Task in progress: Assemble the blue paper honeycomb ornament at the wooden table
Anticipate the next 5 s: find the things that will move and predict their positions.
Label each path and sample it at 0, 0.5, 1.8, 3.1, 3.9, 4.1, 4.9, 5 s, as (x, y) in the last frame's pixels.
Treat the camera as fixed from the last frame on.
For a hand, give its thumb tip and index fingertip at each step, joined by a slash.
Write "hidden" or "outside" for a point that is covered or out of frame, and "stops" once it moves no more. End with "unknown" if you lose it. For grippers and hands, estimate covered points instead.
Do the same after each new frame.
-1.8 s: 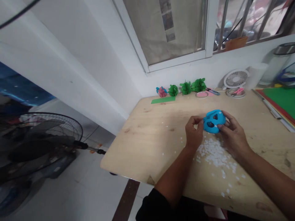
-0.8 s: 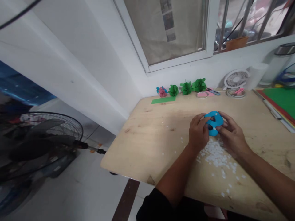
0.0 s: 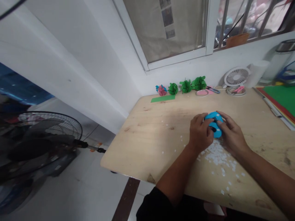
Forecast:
blue paper honeycomb ornament: (214, 123) (212, 127) (213, 127) (216, 124) (220, 122) (220, 121) (218, 119) (218, 119)
left hand: (208, 128)/(214, 121) (209, 122)/(210, 121) (208, 120)/(209, 122) (211, 130)/(215, 130) (217, 131)/(216, 135) (216, 129)/(215, 133) (217, 128)/(215, 131) (217, 128)/(217, 129)
right hand: (215, 120)/(215, 113) (212, 125)/(211, 116) (212, 127)/(208, 118) (216, 121)/(216, 114) (220, 118)/(222, 111) stops

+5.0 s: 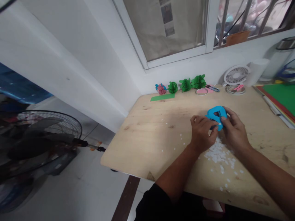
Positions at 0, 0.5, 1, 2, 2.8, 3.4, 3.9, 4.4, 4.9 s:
left hand: (217, 126)/(216, 127) (218, 126)/(217, 126) (216, 125)/(215, 127) (218, 128)/(215, 125) (215, 125)/(212, 123) (216, 127)/(213, 122) (216, 125)/(211, 121) (213, 121)/(208, 121) (210, 120)/(206, 121)

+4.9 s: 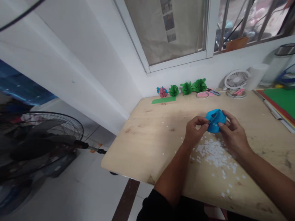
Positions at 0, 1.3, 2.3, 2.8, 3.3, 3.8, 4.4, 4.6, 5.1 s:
left hand: (211, 124)/(207, 124) (212, 126)/(209, 126) (208, 126)/(210, 119) (205, 130)/(214, 117) (205, 130)/(212, 121) (209, 128)/(213, 126) (212, 129)/(213, 124) stops

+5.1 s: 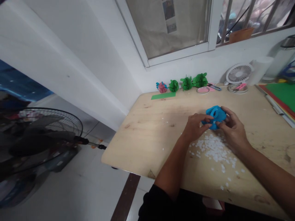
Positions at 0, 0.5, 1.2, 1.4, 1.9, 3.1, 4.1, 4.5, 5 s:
blue paper honeycomb ornament: (215, 117) (216, 117) (216, 117) (216, 117) (216, 117) (211, 121) stops
left hand: (212, 125)/(214, 119) (212, 124)/(217, 119) (205, 124)/(215, 118) (203, 123)/(213, 117) (208, 125)/(214, 119) (208, 116)/(208, 116) (209, 116)/(208, 118) (208, 116)/(208, 117) (206, 116)/(208, 119)
right hand: (214, 121)/(220, 109) (214, 121)/(221, 109) (214, 120)/(221, 108) (214, 121)/(221, 108) (214, 121)/(220, 109) (209, 126)/(212, 112) (208, 128)/(209, 115) stops

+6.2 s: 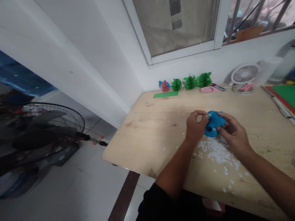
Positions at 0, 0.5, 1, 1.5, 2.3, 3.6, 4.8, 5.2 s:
blue paper honeycomb ornament: (215, 123) (222, 117) stops
left hand: (207, 115)/(207, 117) (217, 126)/(221, 131) (220, 126)/(220, 128) (218, 120)/(217, 119) (222, 123)/(218, 116) (218, 123)/(220, 123) (223, 124)/(220, 123) (221, 125)/(221, 124)
right hand: (213, 126)/(216, 115) (223, 119)/(226, 110) stops

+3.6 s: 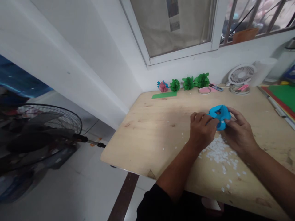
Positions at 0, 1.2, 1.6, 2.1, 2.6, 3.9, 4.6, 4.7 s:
left hand: (216, 123)/(218, 123) (221, 124)/(218, 123) (219, 125)/(219, 124) (219, 124)/(218, 124) (216, 123)/(217, 123) (206, 121)/(208, 118) (204, 119)/(205, 119) (205, 119)/(205, 117)

